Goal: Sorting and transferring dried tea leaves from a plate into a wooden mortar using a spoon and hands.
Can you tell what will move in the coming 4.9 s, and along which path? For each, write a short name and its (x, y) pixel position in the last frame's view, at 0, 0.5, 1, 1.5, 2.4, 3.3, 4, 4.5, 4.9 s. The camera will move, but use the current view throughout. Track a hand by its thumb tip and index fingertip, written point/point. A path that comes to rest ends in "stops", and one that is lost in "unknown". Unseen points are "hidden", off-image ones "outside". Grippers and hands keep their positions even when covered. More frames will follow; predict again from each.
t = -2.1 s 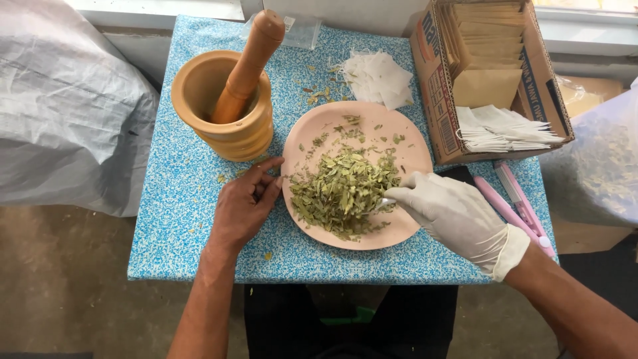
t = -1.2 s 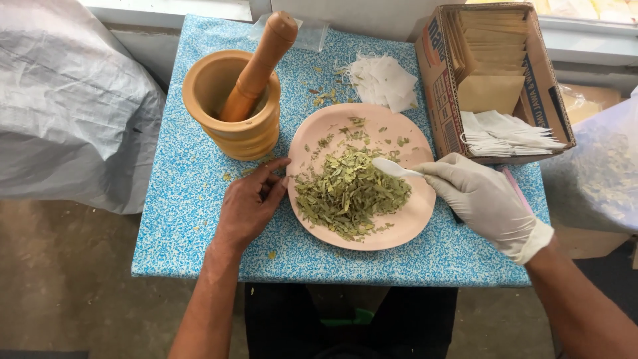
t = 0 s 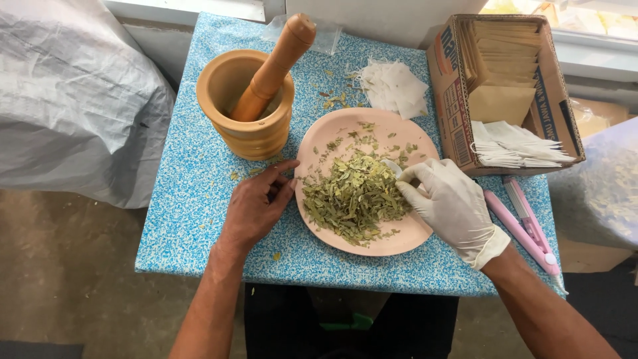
white plastic spoon: (395, 170) (415, 185) (415, 185) (415, 185) (415, 185) (415, 185) (415, 185) hidden hidden
pile of dried green tea leaves: (355, 196) (355, 196) (355, 196) (355, 196) (339, 201) (358, 197) (358, 197) (353, 197) (354, 200)
right hand: (398, 187)/(406, 184) (405, 147)/(407, 146) (380, 126)/(387, 120) (344, 200)/(348, 193) (355, 191)/(363, 194) (386, 116)/(385, 111) (415, 193)/(415, 174) (378, 205)/(382, 165) (387, 182)/(372, 173)

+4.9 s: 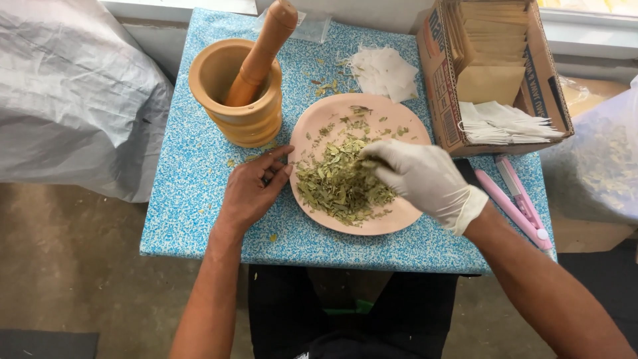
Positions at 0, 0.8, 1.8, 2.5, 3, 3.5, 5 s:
pile of dried green tea leaves: (344, 181) (350, 179) (333, 181) (353, 175) (352, 176) (345, 176) (327, 176)
right hand: (375, 161)/(361, 154) (388, 155)/(379, 152) (354, 178)/(330, 170) (393, 159)/(374, 146) (388, 165)/(380, 154) (363, 188)/(367, 150) (336, 197)/(320, 172)

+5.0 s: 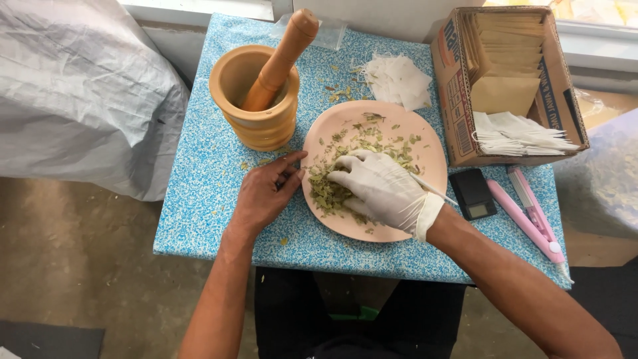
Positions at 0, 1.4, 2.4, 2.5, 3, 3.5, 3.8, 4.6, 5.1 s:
pile of dried green tea leaves: (339, 182) (364, 180) (359, 181) (360, 181) (362, 181) (366, 180) (366, 180) (357, 182) (357, 181)
right hand: (346, 202)/(332, 178) (398, 164)/(389, 158) (382, 175)/(382, 173) (385, 171)/(380, 172) (386, 165)/(377, 163) (384, 127)/(378, 129) (376, 118)/(375, 111) (379, 178)/(382, 176) (380, 184)/(383, 182)

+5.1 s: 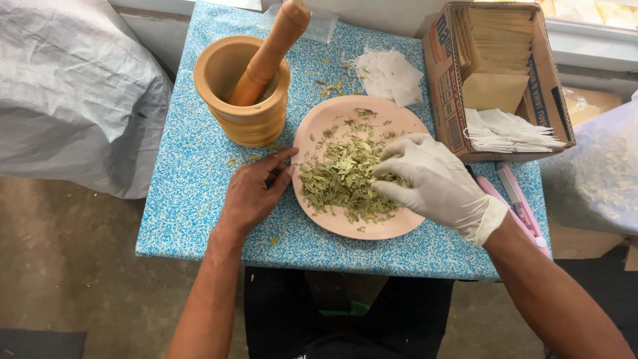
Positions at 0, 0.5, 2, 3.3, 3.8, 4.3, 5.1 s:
pile of dried green tea leaves: (349, 179) (342, 178) (347, 180) (348, 181) (352, 180) (335, 182) (336, 182)
right hand: (373, 182)/(375, 180) (362, 178)/(373, 173) (384, 194)/(375, 168) (370, 183)/(367, 173) (393, 182)/(386, 167) (352, 181)/(341, 173) (355, 178)/(354, 175)

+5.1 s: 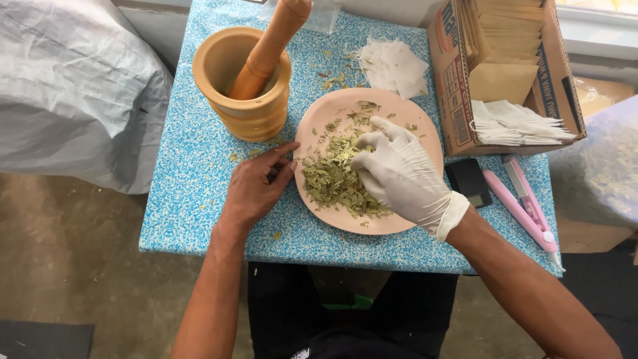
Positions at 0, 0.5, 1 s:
right hand: (359, 172)/(358, 169) (343, 187)/(339, 177) (345, 179)/(349, 174)

